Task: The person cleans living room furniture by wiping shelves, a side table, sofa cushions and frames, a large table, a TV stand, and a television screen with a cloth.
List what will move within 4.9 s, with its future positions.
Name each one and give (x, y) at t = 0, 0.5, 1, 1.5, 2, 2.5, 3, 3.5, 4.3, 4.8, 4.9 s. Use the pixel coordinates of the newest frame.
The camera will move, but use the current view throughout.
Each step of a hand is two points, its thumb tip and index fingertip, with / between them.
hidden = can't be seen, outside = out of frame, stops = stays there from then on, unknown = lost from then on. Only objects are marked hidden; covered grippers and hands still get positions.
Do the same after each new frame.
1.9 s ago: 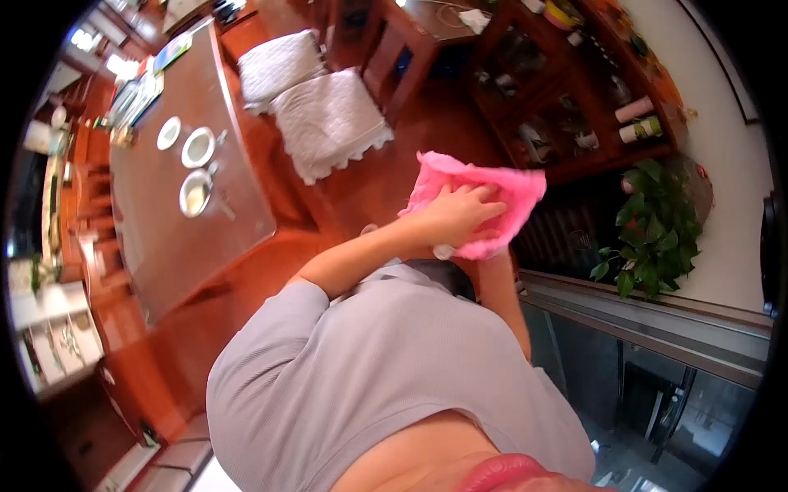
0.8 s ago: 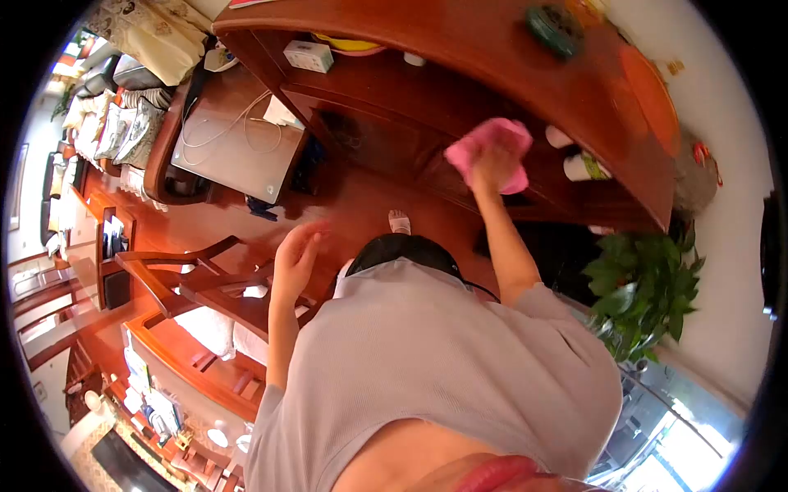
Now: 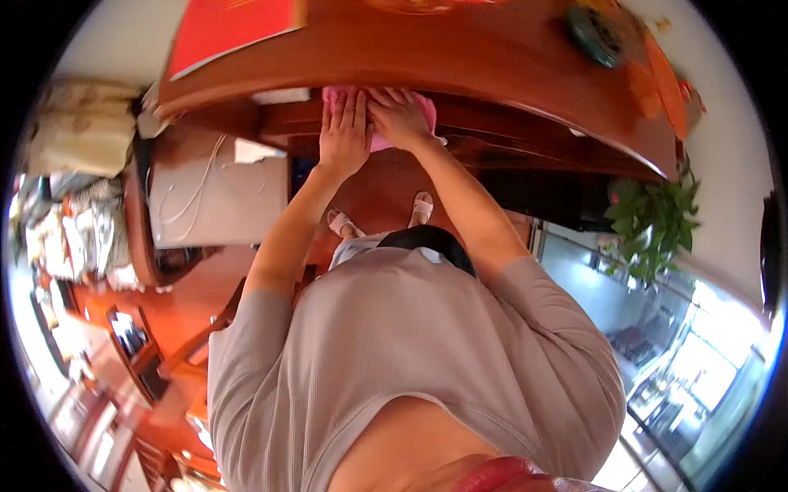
pink cleaning cloth: (379, 116) (535, 151) (408, 123) (351, 126) (586, 165) (533, 54) outside outside (627, 137) (654, 167) (647, 168)
large orange pedestal dish: (412, 4) (412, 4) (412, 4) (412, 4) (412, 4) outside outside outside outside outside outside
left hand: (375, 123)/(366, 94) (542, 154)/(540, 133) (397, 141)/(395, 113) (326, 145)/(331, 134) (291, 24)/outside outside outside unknown
right hand: (377, 117)/(368, 98) (540, 152)/(542, 141) (405, 134)/(400, 110) (351, 148)/(347, 135) (630, 162)/(611, 107) (487, 44)/(508, 5) outside outside (628, 146)/(624, 120) (672, 151)/(674, 136) (668, 153)/(673, 133)

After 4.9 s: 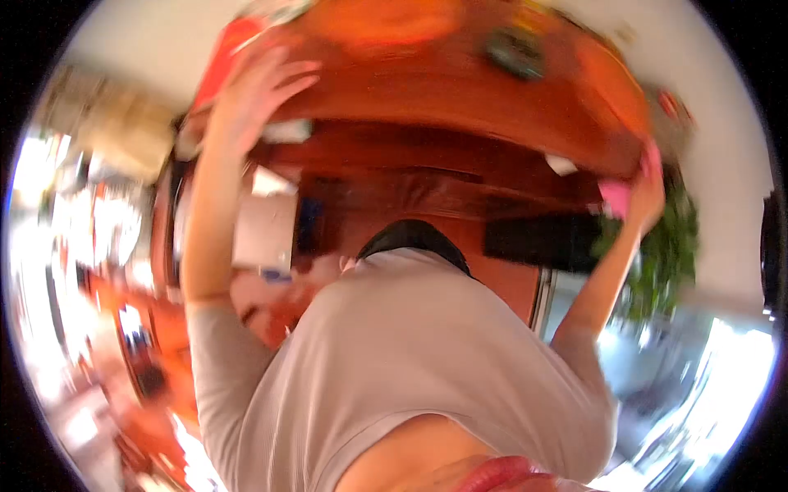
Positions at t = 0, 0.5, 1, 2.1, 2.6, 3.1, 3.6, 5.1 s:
pink cleaning cloth: (622, 191) (294, 215) (231, 241) (273, 235) (253, 234) (218, 167) (197, 174) hidden
bunch of white charging cables: (235, 204) (235, 204) (235, 204) (235, 204) (227, 206) (193, 184) (185, 193) hidden
left hand: (271, 54)/(288, 37) (240, 257)/(248, 239) (227, 239)/(233, 232) (243, 202)/(225, 198) (220, 201)/(218, 199) (192, 175)/(193, 171) (188, 183)/(186, 181) unknown
right hand: (643, 169)/(647, 147) (314, 198)/(287, 173) (227, 234)/(230, 223) (278, 251)/(263, 245) (253, 243)/(243, 248) (216, 175)/(216, 168) (202, 181)/(194, 177) unknown

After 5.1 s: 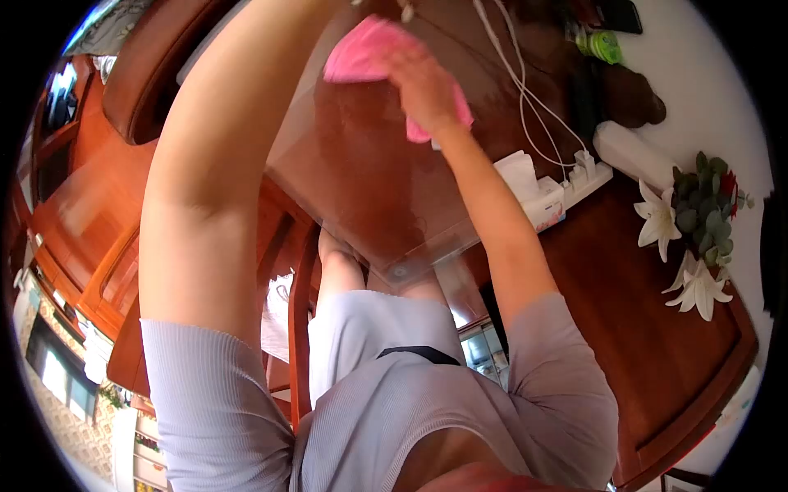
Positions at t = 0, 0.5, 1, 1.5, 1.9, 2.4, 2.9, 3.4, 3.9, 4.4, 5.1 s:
pink cleaning cloth: hidden (516, 104) (466, 116) (450, 206) (338, 212) (199, 193) (180, 397) (90, 448) hidden hidden (68, 103)
bunch of white charging cables: hidden (441, 17) (414, 62) (308, 0) stops

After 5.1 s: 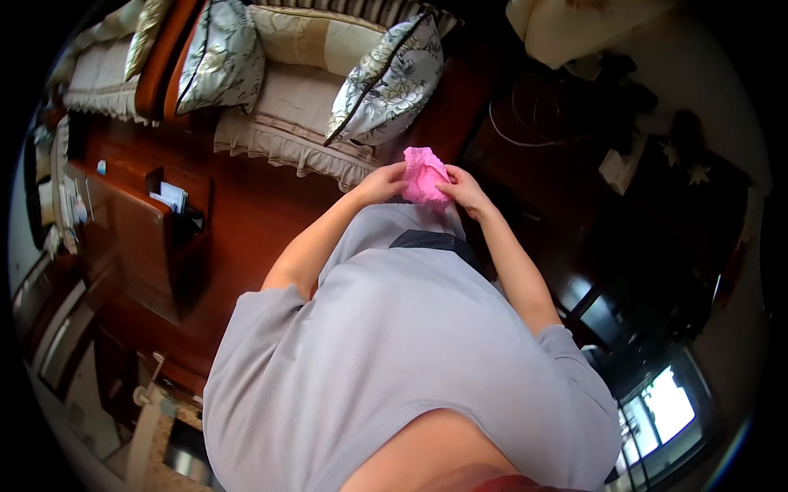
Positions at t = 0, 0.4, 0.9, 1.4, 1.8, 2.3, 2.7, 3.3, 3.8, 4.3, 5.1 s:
pink cleaning cloth: (425, 176) (432, 143) (498, 47) (519, 16) (450, 102) (393, 218) (403, 155) outside outside outside (176, 64)
silver floral cushion with dark piping: (388, 84) (388, 84) (397, 68) (386, 71) (386, 69) (382, 82) (374, 75) stops
left hand: (408, 185)/(418, 168) (400, 160)/(412, 145) (411, 107)/(406, 68) (402, 98)/(395, 63) (402, 97)/(395, 60) (405, 96)/(404, 60) (303, 135)/(314, 114) (159, 104)/(161, 94) (179, 66)/(170, 61) (180, 67)/(171, 61) (156, 86)/(151, 80)
right hand: (434, 182)/(431, 168) (425, 157)/(429, 137) (488, 15)/(498, 3) outside (436, 118)/(428, 105) (379, 211)/(377, 214) (431, 146)/(414, 134) outside unknown

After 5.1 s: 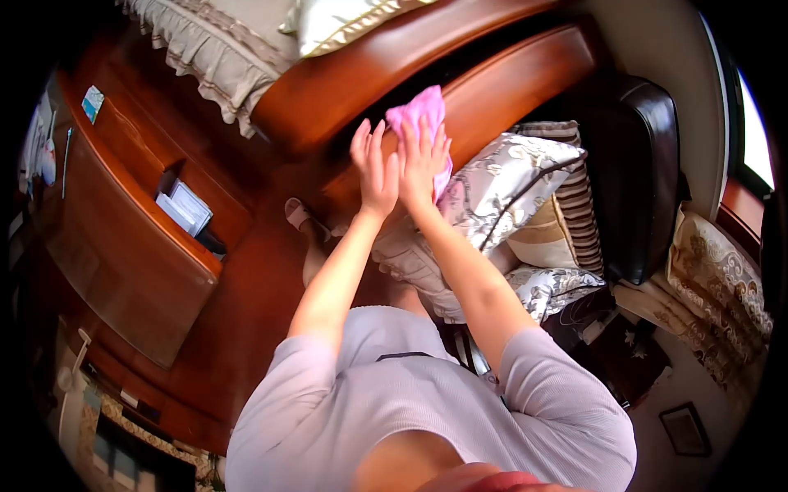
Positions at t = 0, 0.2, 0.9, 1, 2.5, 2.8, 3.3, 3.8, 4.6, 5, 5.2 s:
pink cleaning cloth: (421, 133) (336, 204) (468, 26) (493, 15) hidden hidden hidden hidden hidden hidden hidden
left hand: (391, 157)/(380, 129) (290, 228)/(288, 207) (266, 33)/(282, 9) (326, 8)/outside unknown
right hand: (402, 145)/(404, 123) (335, 217)/(319, 201) (451, 34)/(459, 10) (476, 21)/outside unknown

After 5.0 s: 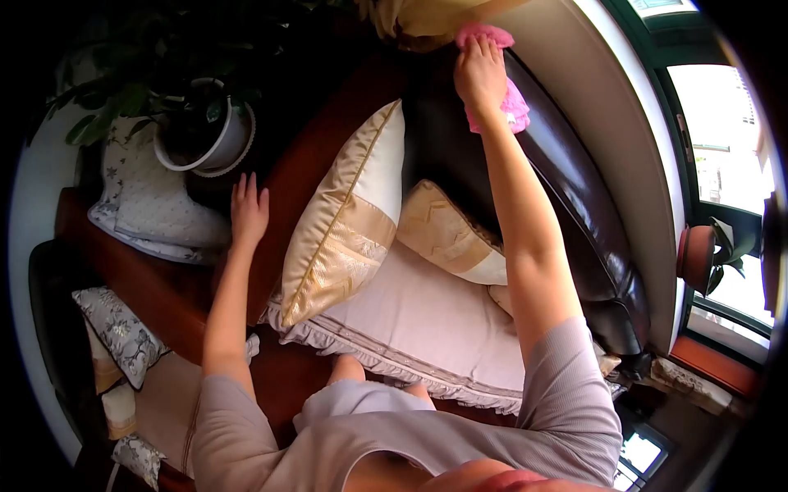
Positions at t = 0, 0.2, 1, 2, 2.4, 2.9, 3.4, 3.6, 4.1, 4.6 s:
pink cleaning cloth: (495, 80) (485, 76) (392, 57) (261, 213) (241, 309) (248, 440) (174, 406) (160, 391) (156, 330) (85, 243)
left hand: (266, 189)/(253, 171) (281, 192)/(263, 173) (278, 195)/(258, 174) (213, 279)/(204, 264) (273, 418)/(272, 411) (240, 447)/(243, 426) (172, 414)/(170, 399) (171, 406)/(168, 389) (157, 349)/(146, 339) (86, 248)/(77, 248)
right hand: (466, 51)/(475, 37) (442, 52)/(443, 42) (371, 46)/(385, 32) (233, 223)/(248, 197) (240, 329)/(233, 320) (233, 431)/(231, 426) (170, 400)/(170, 391) (150, 383)/(148, 373) (175, 338)/(159, 328) (94, 245)/(81, 241)

